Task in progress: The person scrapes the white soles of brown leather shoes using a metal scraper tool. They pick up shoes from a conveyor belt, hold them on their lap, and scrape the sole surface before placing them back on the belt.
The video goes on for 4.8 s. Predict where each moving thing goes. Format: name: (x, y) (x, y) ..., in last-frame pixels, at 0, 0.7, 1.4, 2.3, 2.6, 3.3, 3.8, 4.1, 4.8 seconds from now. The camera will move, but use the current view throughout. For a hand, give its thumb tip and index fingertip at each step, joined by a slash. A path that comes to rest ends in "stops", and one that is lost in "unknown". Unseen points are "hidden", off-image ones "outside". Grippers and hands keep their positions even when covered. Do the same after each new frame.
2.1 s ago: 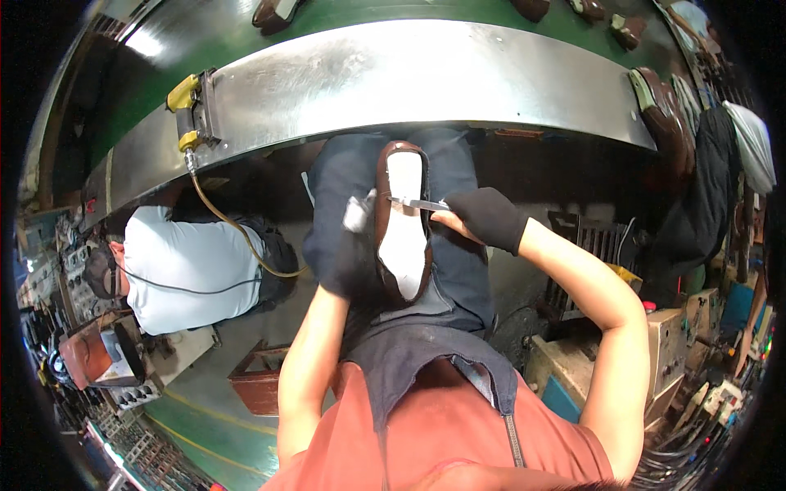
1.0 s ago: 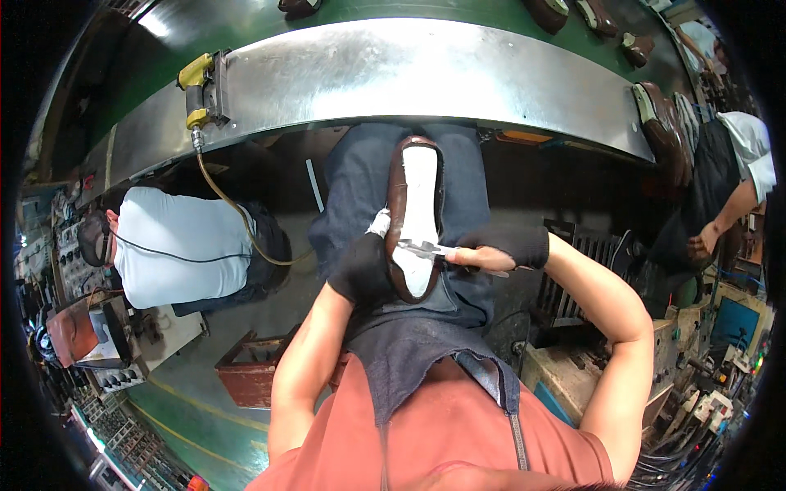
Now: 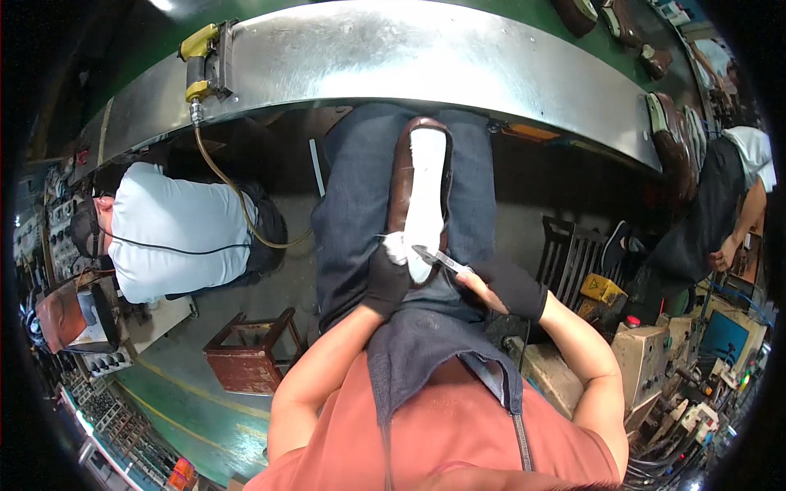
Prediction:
metal pliers-like scraper tool: (452, 264) (434, 262) (441, 253) (508, 238) (485, 234) (472, 233) (466, 242) (473, 222) (467, 216)
brown leather shoe with white sole: (420, 200) (425, 204) (428, 199) (414, 194) (441, 191) (452, 179) (432, 188) (441, 188) (444, 187)
left hand: (405, 247)/(404, 235) (432, 274)/(406, 228) (428, 273)/(394, 226) (420, 189)/(383, 136) (415, 235)/(403, 203) (430, 212)/(400, 173) (405, 185)/(413, 170) (418, 186)/(433, 179) (426, 199)/(425, 175)
right hand: (462, 281)/(469, 285) (434, 298)/(456, 283) (447, 259)/(445, 263) (512, 265)/(499, 280) (486, 245)/(483, 255) (483, 248)/(495, 252) (471, 246)/(470, 269) (475, 222)/(468, 237) (472, 235)/(487, 230)

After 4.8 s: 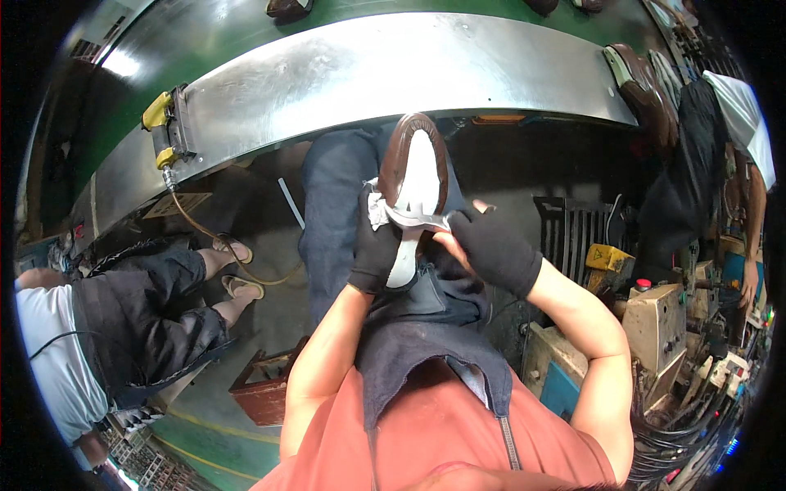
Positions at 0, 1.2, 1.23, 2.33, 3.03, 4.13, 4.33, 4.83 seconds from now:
metal pliers-like scraper tool: (432, 222) (421, 247) (432, 247) (463, 247) (423, 191) (438, 210) (428, 249) (389, 234)
brown leather shoe with white sole: (411, 196) (405, 201) (404, 201) (391, 207) outside stops
brown leather shoe with white sole: (289, 9) (289, 9) (289, 9) (289, 9) (289, 9) (346, 289) (371, 261) (342, 250)
left hand: (395, 212)/(389, 189) (368, 180)/(391, 177) (373, 179)/(388, 174) (400, 215)/(377, 169) (370, 3)/outside (349, 222)/(334, 178) (335, 148)/(370, 145) (329, 174)/(376, 173)
right hand: (439, 240)/(456, 231) (428, 269)/(444, 262) (436, 266)/(452, 261) (467, 247)/(444, 253) (426, 181)/(416, 210) (455, 223)/(423, 243) (439, 264)/(415, 283) (398, 255)/(396, 269)

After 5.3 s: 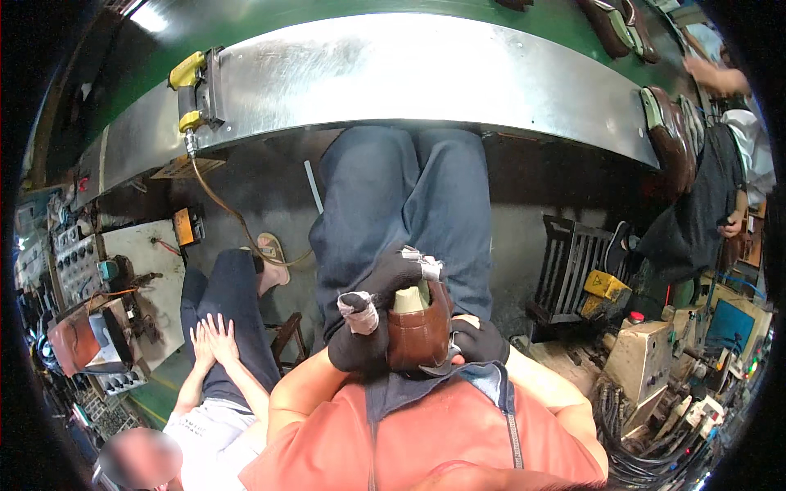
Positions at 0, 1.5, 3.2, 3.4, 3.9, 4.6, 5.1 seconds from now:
metal pliers-like scraper tool: (445, 363) (457, 209) (442, 271) (441, 268) (452, 250) (458, 231) (480, 255)
brown leather shoe with white sole: (418, 323) (421, 215) (425, 213) (424, 213) (425, 215) (427, 218) (430, 201)
left hand: (377, 301)/(431, 281) (411, 211)/(390, 181) (426, 275)/(413, 248) (414, 243)/(424, 239) (417, 266)/(421, 247) (418, 286)/(400, 240) (426, 235)/(406, 197)
right hand: (444, 363)/(447, 342) (462, 197)/(456, 228) (447, 282)/(465, 277) (448, 282)/(461, 275) (453, 260)/(461, 262) (469, 249)/(469, 259) (481, 263)/(472, 277)

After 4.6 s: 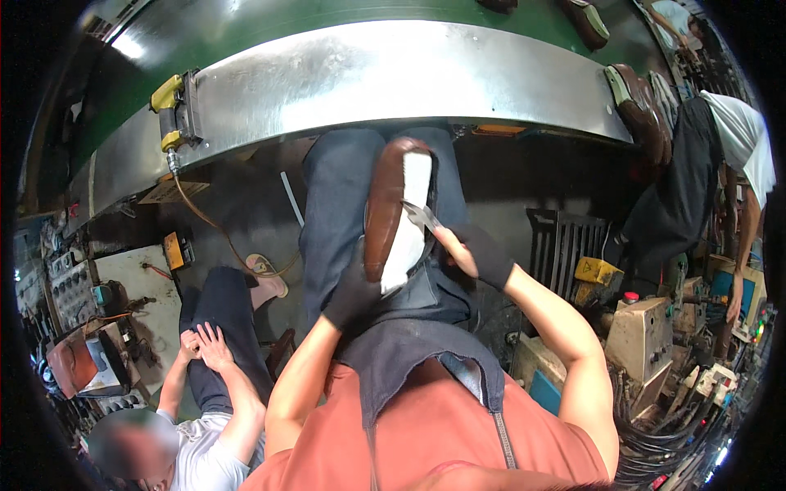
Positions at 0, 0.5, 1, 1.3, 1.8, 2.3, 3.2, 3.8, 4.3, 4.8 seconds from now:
metal pliers-like scraper tool: (430, 223) (454, 245) (415, 228) (432, 227) (423, 234) (415, 202) (448, 225) (409, 209) (456, 231) (428, 196)
brown leather shoe with white sole: (399, 215) (401, 198) (387, 193) (381, 184) (384, 192) (386, 196) (396, 199) (392, 199) (380, 206) (384, 2)
left hand: (397, 283)/(376, 239) (398, 230)/(377, 196) (369, 224)/(381, 210) (379, 209)/(359, 189) (365, 218)/(357, 192) (386, 211)/(380, 188) (387, 182)/(390, 174) (402, 228)/(402, 203) (390, 223)/(385, 202) outside
right hand: (442, 239)/(445, 251) (455, 252)/(449, 268) (422, 240)/(445, 231) (442, 239)/(463, 235) (432, 249)/(446, 243) (419, 211)/(443, 209) (451, 234)/(458, 248) (405, 241)/(430, 230) (459, 236)/(437, 259) (434, 198)/(424, 210)

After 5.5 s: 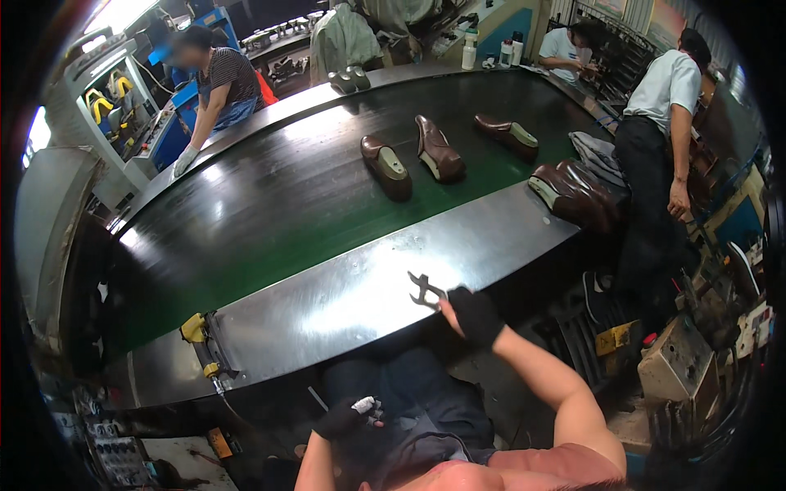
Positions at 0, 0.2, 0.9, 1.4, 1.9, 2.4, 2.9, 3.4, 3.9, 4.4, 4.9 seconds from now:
metal pliers-like scraper tool: (434, 295) (434, 271) (439, 280) stops
brown leather shoe with white sole: (438, 151) (438, 151) (439, 148) (435, 164) (441, 175) (445, 171) stops
left hand: (370, 401)/(381, 406) (371, 403)/(381, 407) (367, 389)/(375, 396) (366, 363)/(375, 372) (366, 365)/(375, 373) (363, 375)/(372, 380) (358, 379)/(376, 379) (349, 388)/(377, 384) (343, 385)/(351, 384) (335, 384)/(355, 379) (375, 426)/(372, 410)
right hand: (442, 309)/(451, 306) (437, 282)/(448, 278) (447, 161)/(462, 149) (435, 179)/(448, 166) (433, 147)/(456, 139) (453, 142)/(459, 138) (475, 285)/(462, 302) (430, 382)/(431, 376) (425, 370)/(428, 365) (423, 379)/(425, 372) (419, 390)/(423, 386)

